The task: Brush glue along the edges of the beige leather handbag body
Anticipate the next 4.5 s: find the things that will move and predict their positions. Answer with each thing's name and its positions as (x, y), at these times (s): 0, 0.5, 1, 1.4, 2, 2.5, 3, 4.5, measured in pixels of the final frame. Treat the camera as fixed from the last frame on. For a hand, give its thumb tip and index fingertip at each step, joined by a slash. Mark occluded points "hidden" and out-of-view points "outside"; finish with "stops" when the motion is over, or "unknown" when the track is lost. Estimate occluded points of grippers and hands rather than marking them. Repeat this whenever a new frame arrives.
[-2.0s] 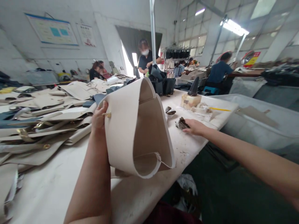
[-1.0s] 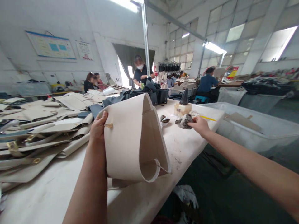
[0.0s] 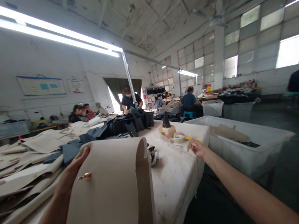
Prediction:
beige leather handbag body: (112, 182) (143, 185) (145, 191) (147, 193) (149, 193) (149, 195) (150, 195) (150, 192)
yellow-handled glue brush: (188, 138) (190, 142) (193, 147) (197, 152) (184, 152) (186, 171) (182, 159) (191, 180)
left hand: (89, 152)/(93, 146) (132, 151)/(132, 148) (131, 152)/(131, 150) (136, 156)/(139, 153) (136, 155)/(135, 151) (136, 154)/(140, 152) (136, 154)/(139, 151) (134, 156)/(138, 152)

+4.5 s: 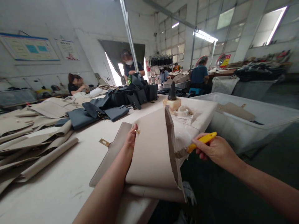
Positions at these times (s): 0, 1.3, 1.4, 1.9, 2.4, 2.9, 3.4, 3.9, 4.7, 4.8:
beige leather handbag body: (151, 153) (151, 150) (151, 151) (150, 152) (148, 140) (146, 125) (153, 146) (153, 147) stops
yellow-handled glue brush: (194, 146) (196, 158) (200, 171) (184, 127) (229, 158) (240, 147) (218, 155) (199, 143) (198, 150) (197, 142)
right hand: (188, 140)/(192, 146) (190, 152)/(194, 161) (195, 162)/(198, 171) (179, 122)/(184, 131) (225, 152)/(220, 158) (239, 141)/(229, 145) (214, 149)/(213, 158) (193, 140)/(197, 147) (190, 142)/(196, 150) (189, 135)/(197, 142)

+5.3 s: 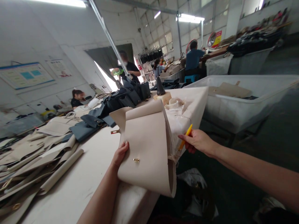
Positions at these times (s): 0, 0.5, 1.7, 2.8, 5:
beige leather handbag body: (146, 148) (145, 150) (146, 154) (144, 147) (138, 147)
yellow-handled glue brush: (184, 142) (184, 144) (183, 142) (203, 183) hidden
left hand: (130, 142)/(132, 140) (130, 142)/(132, 140) (129, 142)/(130, 141) (122, 145)/(127, 142) (107, 122)/(112, 126)
right hand: (176, 135)/(183, 142) (176, 134)/(186, 141) (179, 131)/(186, 139) (202, 189)/(197, 177) unknown

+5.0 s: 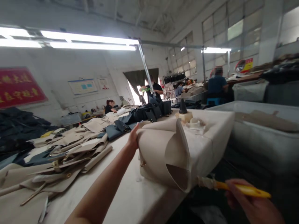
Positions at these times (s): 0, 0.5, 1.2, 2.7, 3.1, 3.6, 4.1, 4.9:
beige leather handbag body: (163, 152) (164, 149) (159, 145) (159, 143) (159, 150) (159, 149) (158, 149) (159, 152)
yellow-handled glue brush: hidden (245, 194) (248, 175) hidden (211, 119) (202, 143) (194, 144) (193, 153)
left hand: (143, 127)/(145, 130) (149, 120)/(148, 120) (136, 139)/(138, 135) (143, 134)/(143, 137) stops

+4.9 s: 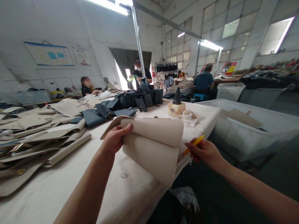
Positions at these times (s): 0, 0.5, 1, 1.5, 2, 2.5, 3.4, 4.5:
beige leather handbag body: (152, 147) (152, 151) (147, 158) (147, 161) (147, 164) (146, 165) (147, 163) (147, 162)
yellow-handled glue brush: (191, 148) (190, 151) (190, 163) (194, 142) (188, 142) (190, 153) (193, 164) (194, 178)
left hand: (133, 125)/(133, 125) (131, 131)/(132, 130) (124, 147)/(125, 144) (124, 154)/(125, 149) (124, 154)/(126, 149) (123, 154)/(125, 148) (122, 154)/(125, 148) (121, 155)/(123, 150)
right hand: (185, 143)/(191, 153) (184, 144)/(192, 156) (185, 154)/(191, 168) (188, 137)/(191, 145) (185, 136)/(189, 142) (185, 145)/(192, 156) (191, 157)/(194, 163) (189, 171)/(192, 177)

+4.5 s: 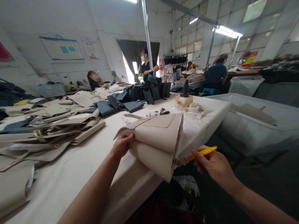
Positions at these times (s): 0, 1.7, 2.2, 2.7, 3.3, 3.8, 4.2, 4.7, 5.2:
beige leather handbag body: (155, 143) (153, 147) (153, 135) (157, 118) (165, 135) (158, 122) (157, 134) (159, 139) (160, 140)
yellow-handled glue brush: (195, 156) hidden hidden (248, 165) (252, 164) (243, 163) (228, 144) (194, 135) (196, 127)
left hand: (134, 135)/(135, 132) (150, 118)/(148, 118) (137, 117)/(137, 111) (140, 115)/(134, 111) (141, 118)/(135, 117) (140, 112)/(135, 109) (139, 120)/(135, 119) (141, 127)/(139, 125) (141, 127)/(139, 125)

